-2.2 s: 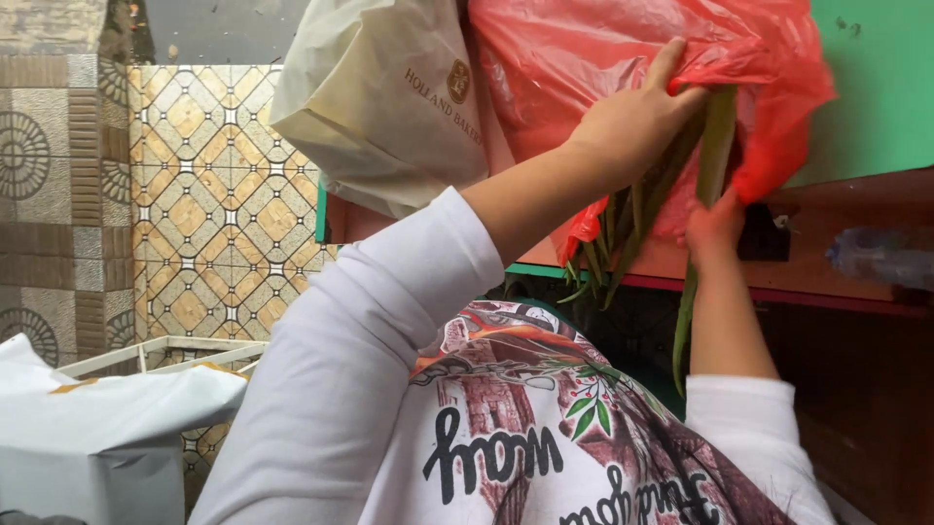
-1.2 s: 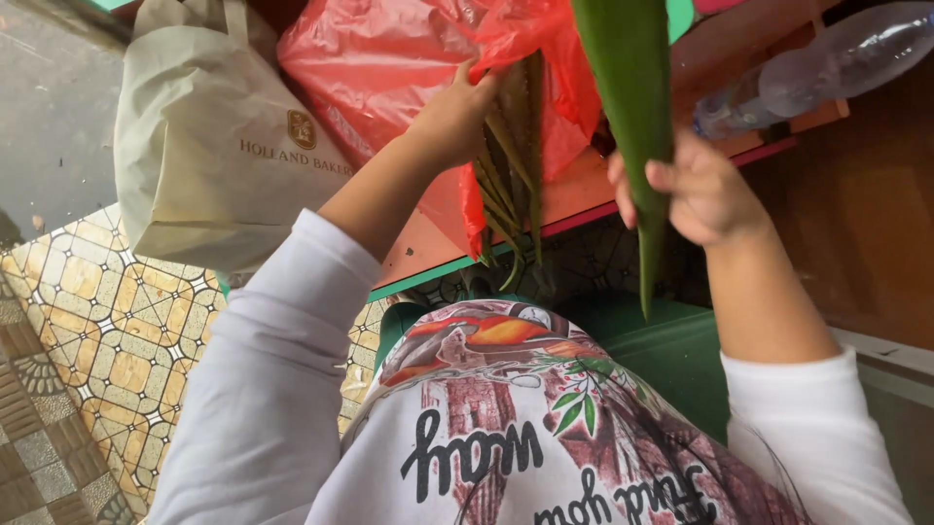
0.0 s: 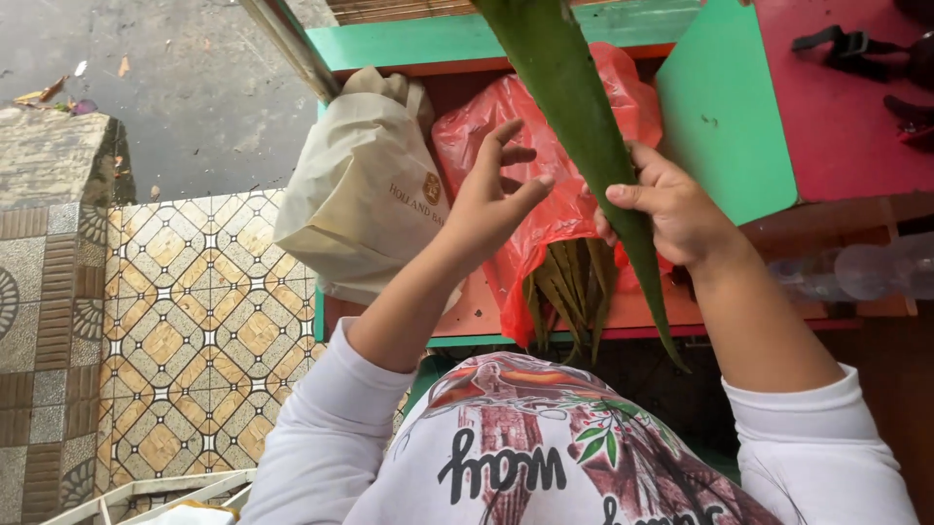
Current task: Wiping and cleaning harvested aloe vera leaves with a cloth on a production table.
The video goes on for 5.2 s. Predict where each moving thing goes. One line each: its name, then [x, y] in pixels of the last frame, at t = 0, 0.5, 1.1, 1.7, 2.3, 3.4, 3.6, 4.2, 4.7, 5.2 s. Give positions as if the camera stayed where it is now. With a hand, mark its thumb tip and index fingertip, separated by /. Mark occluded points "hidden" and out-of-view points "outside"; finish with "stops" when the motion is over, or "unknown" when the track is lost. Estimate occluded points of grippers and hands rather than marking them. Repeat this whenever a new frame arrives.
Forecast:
large aloe vera leaf with dark spots: [572, 109] [478, 197] [412, 260] outside outside outside outside outside outside outside
left hand: [547, 182]/[520, 124] [443, 186]/[459, 138] [285, 263]/[298, 217] outside outside outside outside outside outside outside
right hand: [605, 191]/[593, 156] [621, 277]/[625, 203] [667, 273]/[647, 252] [453, 387]/[424, 362] outside outside outside outside outside outside

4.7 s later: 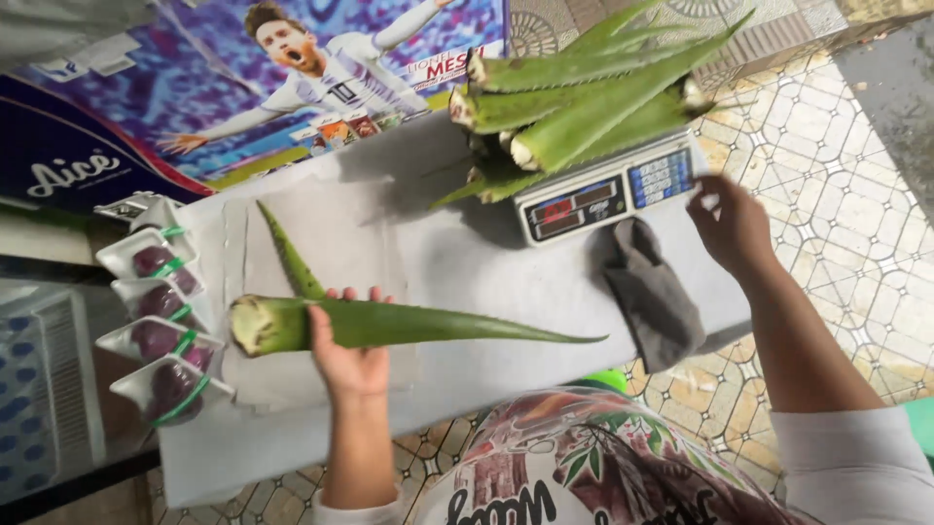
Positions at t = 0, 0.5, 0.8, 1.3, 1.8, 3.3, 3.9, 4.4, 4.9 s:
large aloe vera leaf with dark spots: [394, 324] [494, 216] [599, 170] [614, 195] [629, 199] [633, 194] [603, 189] [587, 124] [549, 115]
dark gray cloth: [652, 296] [776, 255] [604, 137] [644, 102] [660, 125] [652, 132] [624, 134] [674, 92] [679, 174]
left hand: [311, 307]/[331, 294] [396, 182]/[453, 156] [525, 139]/[597, 111] [539, 144]/[611, 118] [548, 130]/[620, 116] [547, 120]/[623, 103] [510, 133]/[586, 97] [575, 103]/[602, 83] [434, 82]/[499, 20]
right hand: [689, 206]/[690, 180] [805, 241]/[806, 244] [602, 198]/[600, 175] [640, 124]/[625, 95] [632, 171]/[609, 146] [627, 174]/[597, 145] [610, 180]/[581, 154] [622, 168]/[613, 120] [623, 210]/[626, 176]

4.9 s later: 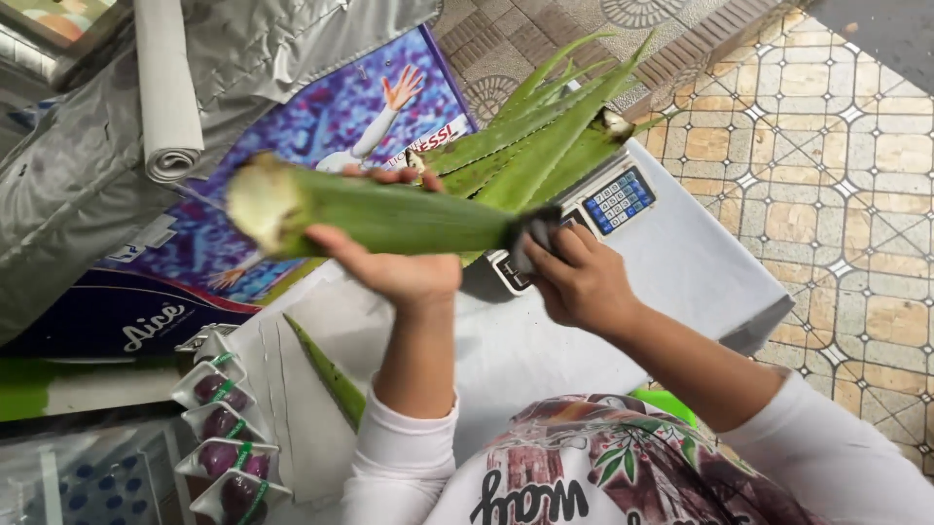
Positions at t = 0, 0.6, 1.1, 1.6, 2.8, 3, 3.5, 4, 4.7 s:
large aloe vera leaf with dark spots: [416, 222] [508, 221] [455, 191] [455, 212] [531, 221] [532, 224] [521, 231] [502, 222] [487, 219]
dark gray cloth: [534, 238] [612, 237] [603, 252] [629, 237] [530, 196] [563, 194] [532, 217] [538, 222] [547, 244]
left hand: [307, 235]/[352, 170] [430, 186]/[485, 155] [335, 158]/[397, 110] [322, 203]/[361, 158] [439, 205]/[500, 118] [457, 214]/[531, 128] [436, 217]/[501, 122] [410, 243]/[469, 122] [413, 201]/[434, 126]
right hand: [531, 266]/[520, 238] [597, 213]/[572, 160] [582, 279]/[571, 216] [622, 277]/[610, 229] [515, 231]/[488, 214] [535, 186]/[508, 171] [504, 241]/[479, 226] [527, 262]/[511, 253] [519, 240]/[500, 185]

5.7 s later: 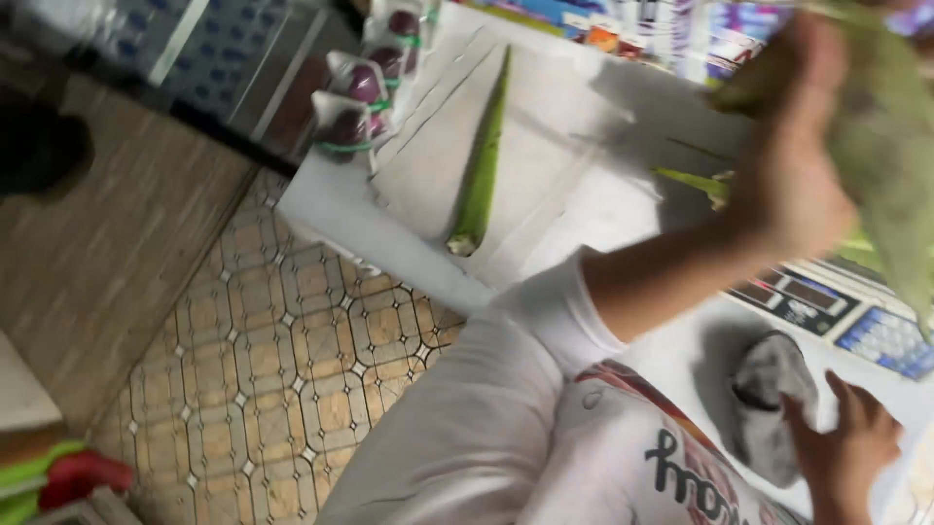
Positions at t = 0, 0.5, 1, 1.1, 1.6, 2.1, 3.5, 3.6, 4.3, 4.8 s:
large aloe vera leaf with dark spots: [883, 160] [789, 263] [726, 332] [650, 211] [492, 158] [512, 119] [494, 139] [492, 146] [489, 127] [492, 130]

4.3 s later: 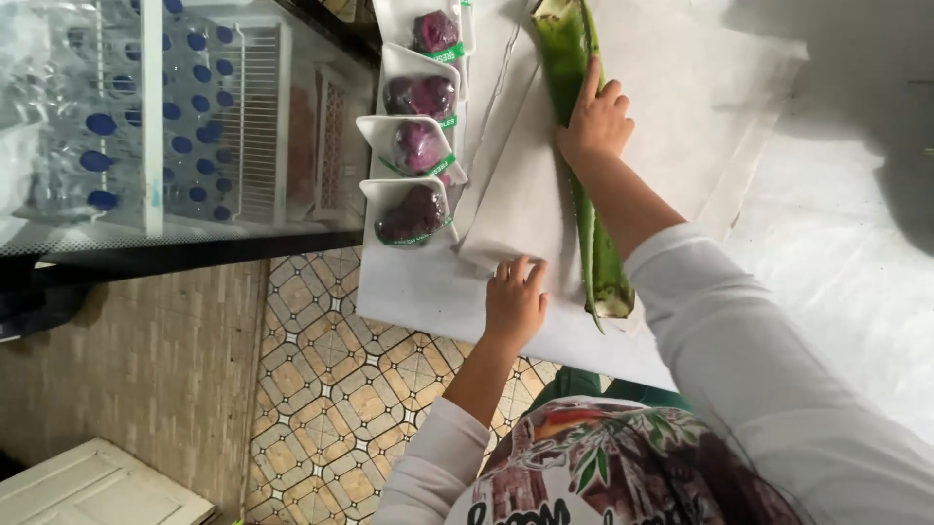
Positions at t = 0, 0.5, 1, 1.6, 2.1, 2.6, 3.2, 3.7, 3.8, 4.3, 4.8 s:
large aloe vera leaf with dark spots: [578, 131] [578, 131] [597, 131] [609, 137] [610, 137] [609, 141] [611, 143] [619, 143] [621, 142] [618, 134] [611, 131]
left hand: [542, 295]/[542, 267] [540, 309]/[539, 262] [540, 309]/[539, 260] [543, 312]/[539, 261] [543, 307]/[540, 266] [540, 313]/[541, 276] [539, 316]/[542, 273] [540, 315]/[543, 272] [544, 308]/[544, 274] [537, 338]/[535, 310] [451, 375]/[444, 361]
right hand: [560, 134]/[599, 62] [570, 119]/[585, 94] [586, 103]/[602, 98] [602, 103]/[616, 94] [584, 122]/[625, 87] [594, 133]/[633, 81] [595, 131]/[624, 82] [600, 129]/[624, 88] [606, 128]/[630, 94] [596, 144]/[647, 102] [841, 258]/[888, 239]

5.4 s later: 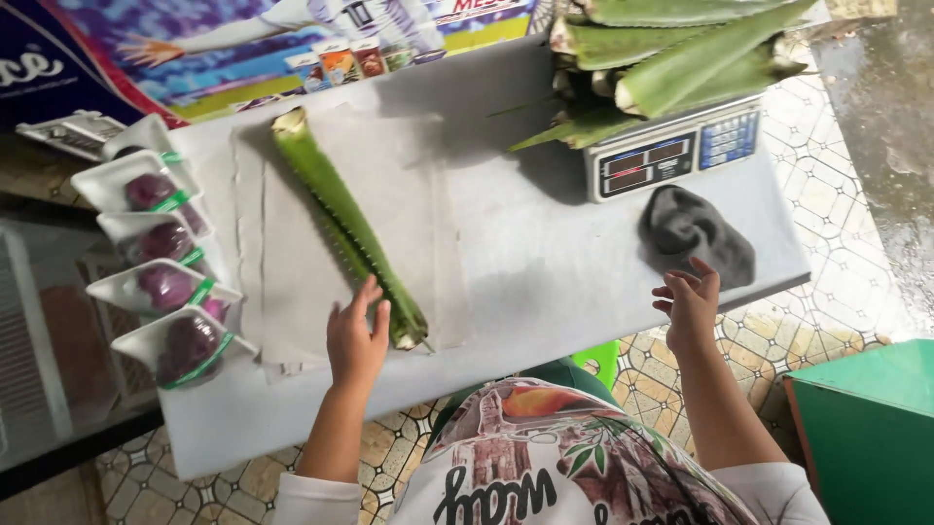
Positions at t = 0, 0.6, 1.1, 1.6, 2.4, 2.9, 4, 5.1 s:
dark gray cloth: [695, 238] [695, 238] [695, 238] [695, 238] [695, 238] [690, 239] [691, 166] [804, 278]
broad green aloe vera leaf: [708, 61] [708, 61] [696, 68] [689, 100] [593, 166] [610, 147] [670, 141] [684, 244]
left hand: [387, 307]/[365, 276] [562, 206]/[567, 190] [507, 318]/[508, 303] [513, 296]/[516, 283] [554, 144]/[608, 153] [565, 130]/[619, 130] [658, 124]/[673, 137] [655, 238]/[645, 243]
right hand: [669, 278]/[695, 262] [725, 116]/[741, 100] [680, 93]/[674, 53] [703, 82]/[711, 74] [632, 157]/[628, 131] [696, 247]/[697, 228] [681, 207]/[671, 169] [811, 258]/[816, 255]

